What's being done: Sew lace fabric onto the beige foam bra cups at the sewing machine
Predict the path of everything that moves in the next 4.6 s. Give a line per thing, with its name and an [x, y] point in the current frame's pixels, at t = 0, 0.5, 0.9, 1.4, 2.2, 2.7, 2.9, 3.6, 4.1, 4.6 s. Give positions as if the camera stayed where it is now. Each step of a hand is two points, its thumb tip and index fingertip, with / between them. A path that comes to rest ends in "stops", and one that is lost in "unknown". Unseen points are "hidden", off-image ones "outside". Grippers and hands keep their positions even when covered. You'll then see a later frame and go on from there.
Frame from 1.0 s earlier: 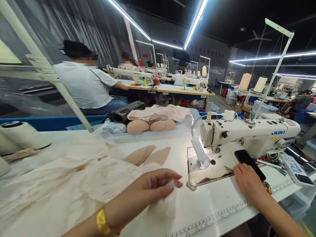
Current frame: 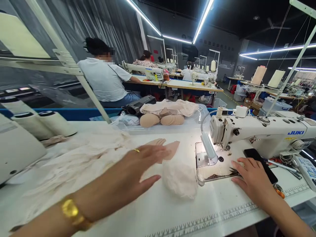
cream lace fabric piece: [180, 178] [185, 192] [181, 193] [183, 186] [192, 197] [202, 171] [205, 170] stops
beige foam bra cup: [170, 151] [170, 151] [170, 151] [170, 151] [190, 188] [201, 174] [204, 173] [206, 172] [205, 170] [206, 169]
small metal thread snips: [236, 172] [249, 171] stops
left hand: [155, 173]/[168, 156] [177, 201]/[185, 201] [183, 173]/[176, 185] [170, 151]/[172, 154] [185, 185]/[183, 183] [190, 175]/[196, 182] [195, 170]/[199, 177] [204, 170]/[205, 174] [206, 162]/[206, 165] [206, 158]/[206, 162]
right hand: [234, 174]/[232, 167] [189, 180]/[187, 173] [198, 173]/[194, 178] [197, 166]/[201, 171] [203, 175]/[201, 179] [209, 172]/[209, 177] [214, 170]/[208, 173] [217, 168]/[210, 172] [218, 168]/[213, 170] [220, 168]/[215, 171]

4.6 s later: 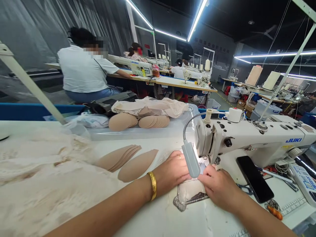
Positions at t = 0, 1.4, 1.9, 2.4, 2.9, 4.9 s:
cream lace fabric piece: [191, 186] [165, 223] [169, 217] [169, 219] [193, 214] [196, 196]
beige foam bra cup: [193, 184] [174, 228] [178, 221] [177, 223] [192, 211] [196, 185]
left hand: [192, 172]/[193, 176] [160, 215]/[168, 183] [163, 200]/[167, 187] [169, 199]/[175, 189] outside unknown
right hand: [210, 183]/[203, 186] [189, 219]/[191, 180] [188, 218]/[195, 181] [186, 218]/[193, 182] [200, 195]/[194, 207] [213, 179]/[203, 184]

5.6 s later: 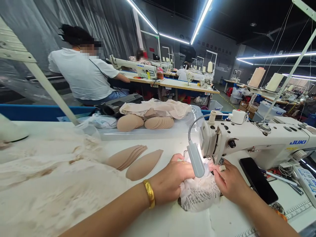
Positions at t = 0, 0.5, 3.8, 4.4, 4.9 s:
cream lace fabric piece: [199, 188] [195, 183] [200, 182] [200, 181] [182, 158]
beige foam bra cup: [199, 179] [195, 181] [198, 176] [195, 168] [188, 158]
left hand: [184, 187]/[191, 189] [188, 190]/[185, 189] [192, 187]/[192, 193] [193, 176]/[195, 182] [170, 236]/[173, 207]
right hand: [218, 172]/[209, 174] [201, 192]/[203, 192] [210, 182]/[205, 187] [211, 179]/[206, 183] [212, 183]/[205, 186]

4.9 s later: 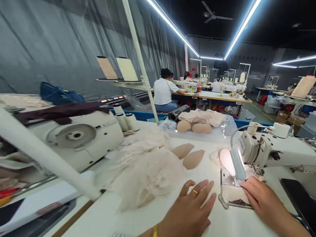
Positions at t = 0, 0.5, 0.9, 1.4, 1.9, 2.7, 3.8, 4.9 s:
cream lace fabric piece: hidden hidden [209, 214] [213, 214] [218, 213] [217, 175] [233, 190] [232, 188]
beige foam bra cup: [181, 151] [181, 151] [181, 151] [185, 150] [195, 157] [215, 172] [232, 192] [232, 187]
right hand: [247, 190]/[240, 191] [229, 203]/[225, 198] [221, 193]/[222, 198] [222, 184]/[226, 193] [226, 182]/[227, 191] [245, 189]/[236, 191] [244, 192]/[238, 196] [245, 187]/[241, 190]

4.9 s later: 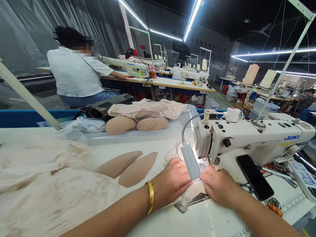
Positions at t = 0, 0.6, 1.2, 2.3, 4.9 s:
cream lace fabric piece: [193, 189] [190, 187] [161, 224] [169, 234] [194, 212]
beige foam bra cup: [195, 186] [192, 183] [174, 224] outside [195, 194]
left hand: [190, 179]/[196, 180] [186, 172]/[191, 176] [169, 225]/[180, 210] [168, 213]/[174, 208] [183, 215]/[179, 223]
right hand: [207, 181]/[203, 186] [207, 180]/[201, 183] outside/[189, 193] [189, 226]/[194, 194] [210, 181]/[202, 190]

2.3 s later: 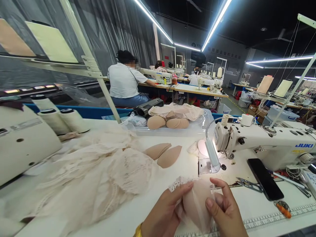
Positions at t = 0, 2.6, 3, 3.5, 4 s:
cream lace fabric piece: [194, 201] [209, 195] [211, 192] [211, 193] [212, 182]
beige foam bra cup: [198, 203] [210, 182] [211, 180] [210, 179] [211, 173]
left hand: [196, 183]/[197, 184] [201, 195]/[199, 199] [202, 190]/[200, 194] [201, 187]/[198, 191] [197, 177]/[201, 183]
right hand: [208, 199]/[210, 181] [223, 175]/[215, 180] [220, 172]/[212, 175] [220, 172]/[212, 174] [223, 174]/[214, 177]

